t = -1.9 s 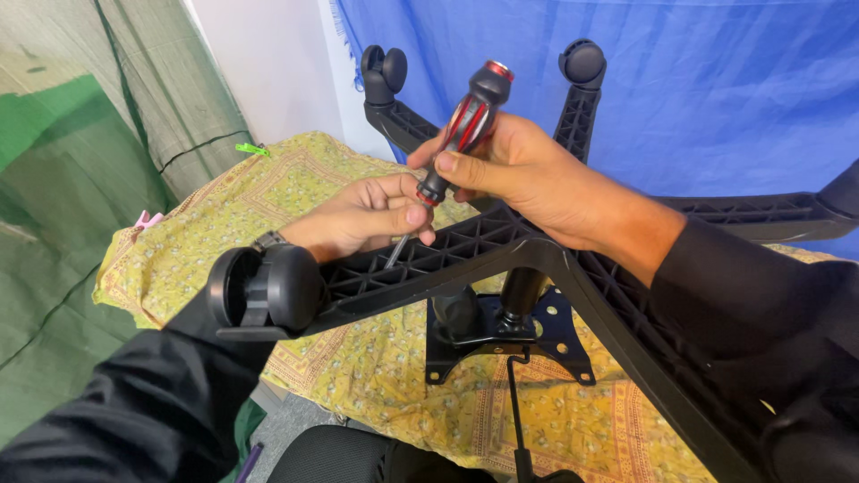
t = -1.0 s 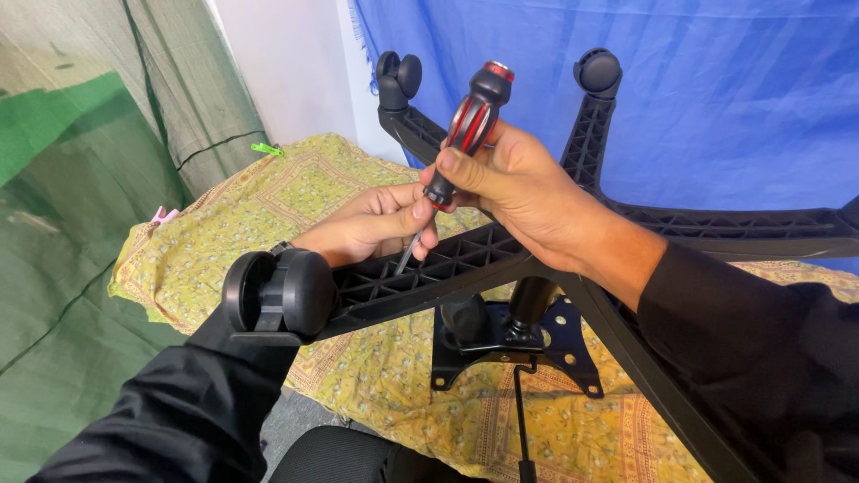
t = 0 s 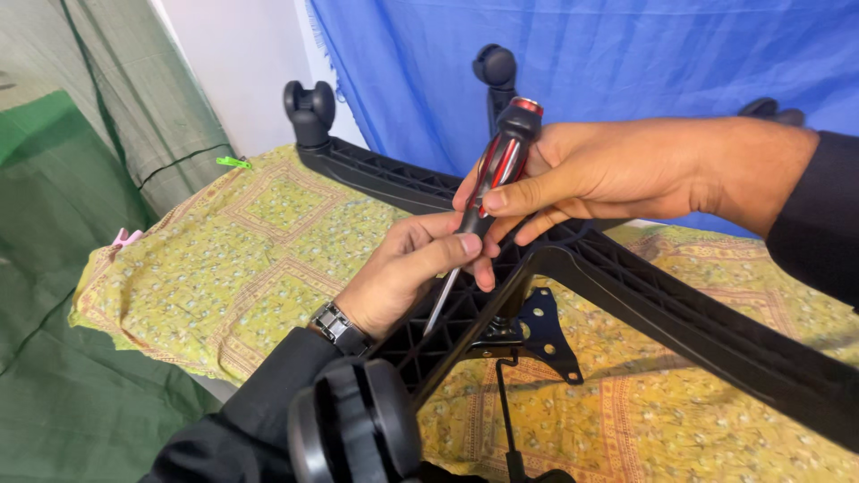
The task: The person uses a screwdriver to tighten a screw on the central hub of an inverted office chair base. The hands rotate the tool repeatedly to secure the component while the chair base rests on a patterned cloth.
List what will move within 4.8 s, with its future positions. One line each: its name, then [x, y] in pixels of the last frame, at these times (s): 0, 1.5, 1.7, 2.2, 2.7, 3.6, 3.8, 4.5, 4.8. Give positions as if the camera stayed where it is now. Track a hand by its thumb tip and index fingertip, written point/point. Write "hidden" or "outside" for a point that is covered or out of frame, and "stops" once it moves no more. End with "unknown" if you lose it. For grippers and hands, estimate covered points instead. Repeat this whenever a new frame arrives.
red and black screwdriver: [489, 197] [462, 190] [452, 185] [452, 188] [462, 189] [460, 190] [459, 188] [467, 194] [466, 190]
black five-legged office chair base: [526, 219] [524, 214] [520, 209] [522, 189] stops
left hand: [474, 241]/[494, 255] [443, 211]/[470, 257] [431, 206]/[462, 254] [432, 207]/[470, 250] [429, 213]/[485, 240] [449, 219]/[486, 243] [456, 223]/[487, 249] [452, 211]/[477, 252] [436, 208]/[482, 235]
right hand: [494, 204]/[466, 221] [443, 171]/[435, 172] [428, 172]/[425, 177] [471, 182]/[432, 165] [463, 178]/[439, 164] [459, 179]/[431, 166] [479, 159]/[434, 163] [462, 179]/[431, 184] [499, 171]/[439, 186]

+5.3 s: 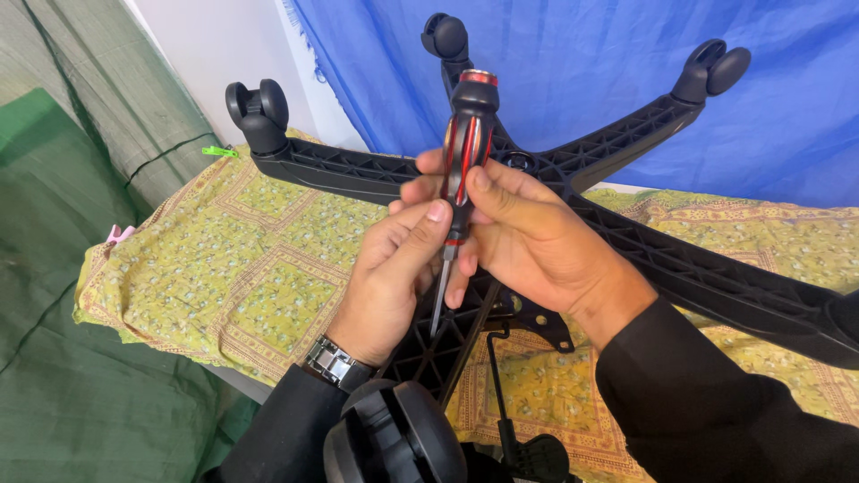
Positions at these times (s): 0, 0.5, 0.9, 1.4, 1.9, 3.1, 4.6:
left hand: [435, 206]/[472, 242] [441, 202]/[480, 223] [437, 195]/[492, 231] [437, 192]/[492, 237] [440, 195]/[486, 235] [436, 195]/[482, 232] [444, 207]/[495, 230]
right hand: [483, 170]/[429, 169] [483, 164]/[431, 176] [482, 171]/[428, 154] [482, 170]/[430, 169] [480, 159]/[435, 154] [488, 170]/[426, 165] [468, 174]/[440, 149]

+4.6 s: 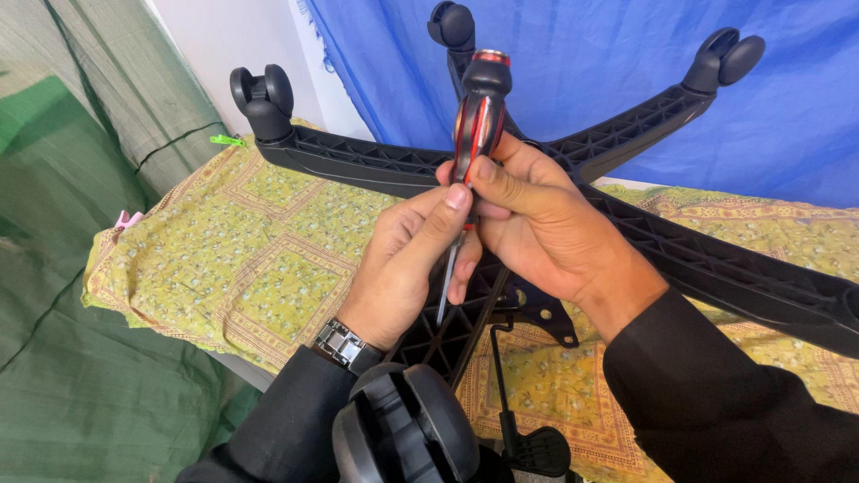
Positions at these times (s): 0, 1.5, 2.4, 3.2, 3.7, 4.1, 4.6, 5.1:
left hand: [454, 190]/[505, 216] [457, 196]/[486, 228] [455, 190]/[491, 229] [445, 187]/[483, 222] [460, 193]/[498, 221] [457, 194]/[491, 220] [442, 192]/[485, 221] [445, 191]/[484, 226]
right hand: [479, 157]/[451, 133] [479, 163]/[426, 169] [474, 157]/[440, 159] [476, 154]/[435, 159] [470, 149]/[431, 158] [465, 153]/[433, 169] [497, 152]/[437, 157] [483, 155]/[426, 162]

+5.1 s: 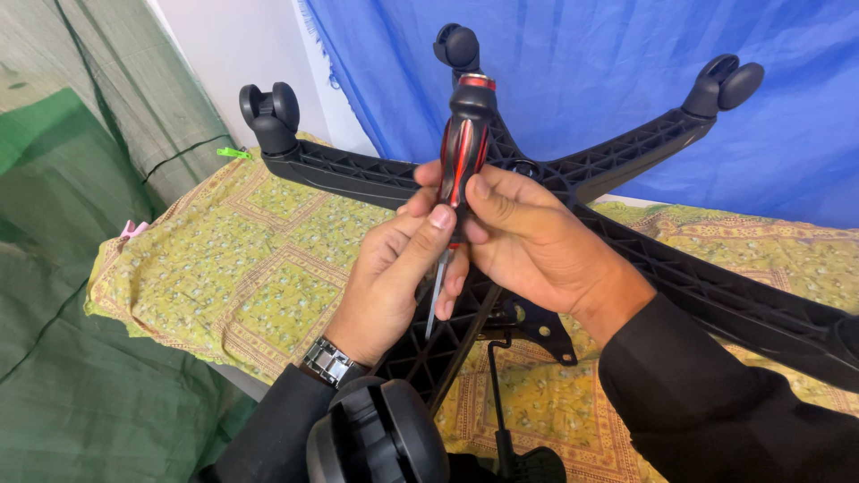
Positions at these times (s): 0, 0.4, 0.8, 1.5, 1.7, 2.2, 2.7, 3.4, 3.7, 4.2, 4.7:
left hand: [439, 210]/[477, 245] [437, 216]/[477, 244] [444, 219]/[479, 242] [455, 224]/[485, 250] [448, 219]/[480, 249] [452, 219]/[489, 244] [455, 218]/[488, 243] [452, 215]/[488, 235] [449, 214]/[489, 237] [437, 213]/[480, 239] [444, 219]/[481, 241]
right hand: [475, 178]/[422, 183] [471, 184]/[424, 178] [481, 184]/[428, 175] [472, 180]/[438, 190] [474, 174]/[431, 183] [461, 173]/[430, 193] [464, 173]/[430, 192] [468, 169]/[432, 182] [489, 168]/[440, 183] stops

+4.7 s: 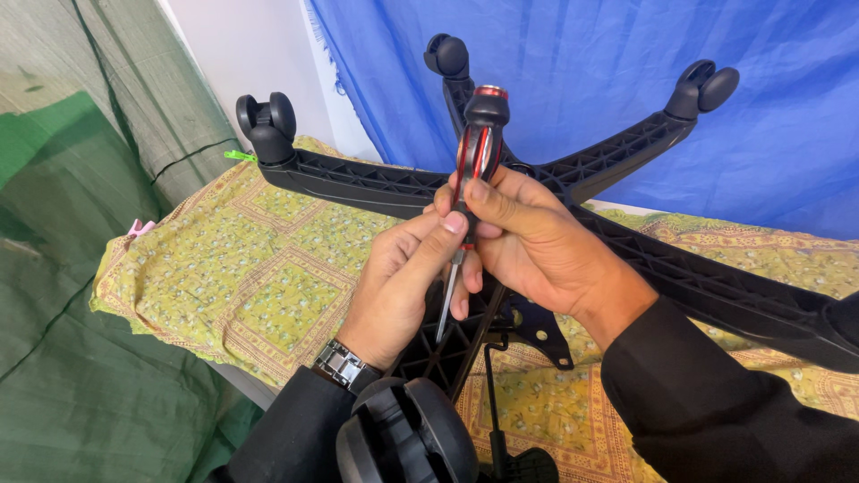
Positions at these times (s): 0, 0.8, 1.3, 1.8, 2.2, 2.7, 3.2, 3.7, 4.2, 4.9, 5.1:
red and black screwdriver: [468, 197] [462, 195] [472, 193] [472, 195] [488, 175] [512, 143] [485, 177] [468, 200] [474, 200] [474, 211] [475, 209]
left hand: [451, 217]/[488, 240] [447, 210]/[495, 240] [452, 207]/[498, 235] [455, 214]/[502, 238] [501, 258]/[494, 221] [489, 254]/[484, 228] [492, 251]/[487, 241] [478, 250]/[477, 246] [488, 242]/[496, 221] [490, 245]/[491, 213] [485, 241]/[493, 213]
right hand: [472, 176]/[444, 187] [486, 168]/[437, 171] [500, 159]/[445, 164] [489, 164]/[448, 162] [507, 130]/[468, 123] [523, 111]/[504, 55] [492, 173]/[453, 148] [467, 230]/[449, 195] [483, 226]/[459, 191] [451, 229]/[462, 192] [479, 240]/[461, 194]

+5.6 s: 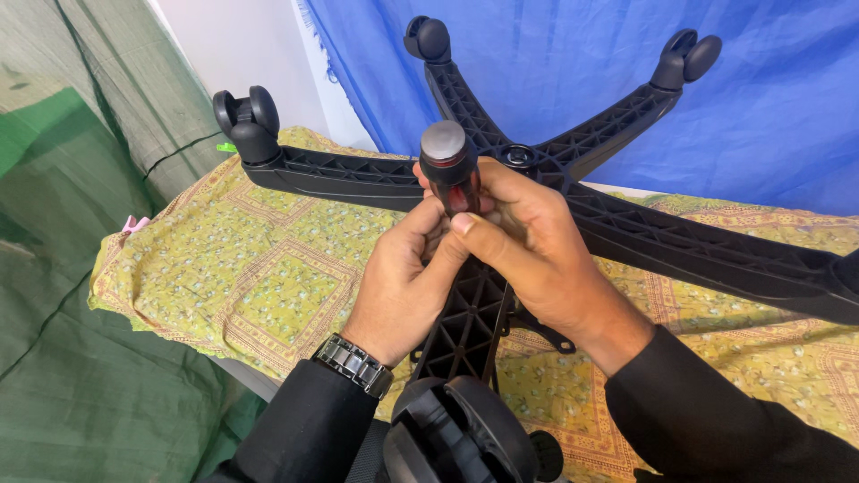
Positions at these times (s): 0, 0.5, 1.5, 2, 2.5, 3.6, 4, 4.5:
red and black screwdriver: [455, 192] [465, 196] [477, 199] [479, 198] [500, 199] [501, 189] [507, 193] [514, 200]
black five-legged office chair base: [518, 173] [518, 173] [521, 170] [521, 167] [540, 158] [536, 148] [520, 154] [526, 150]
left hand: [473, 230]/[485, 205] [477, 233]/[485, 206] [485, 243]/[479, 198] [498, 248]/[492, 209] [511, 244]/[501, 210] [515, 224]/[507, 181] [511, 226]/[512, 207] [512, 228]/[510, 190]
right hand: [466, 231]/[442, 182] [461, 224]/[442, 179] [449, 227]/[434, 177] [465, 228]/[462, 193] [476, 233]/[462, 185] [506, 213]/[459, 191] [502, 219]/[466, 193] [489, 226]/[463, 187]

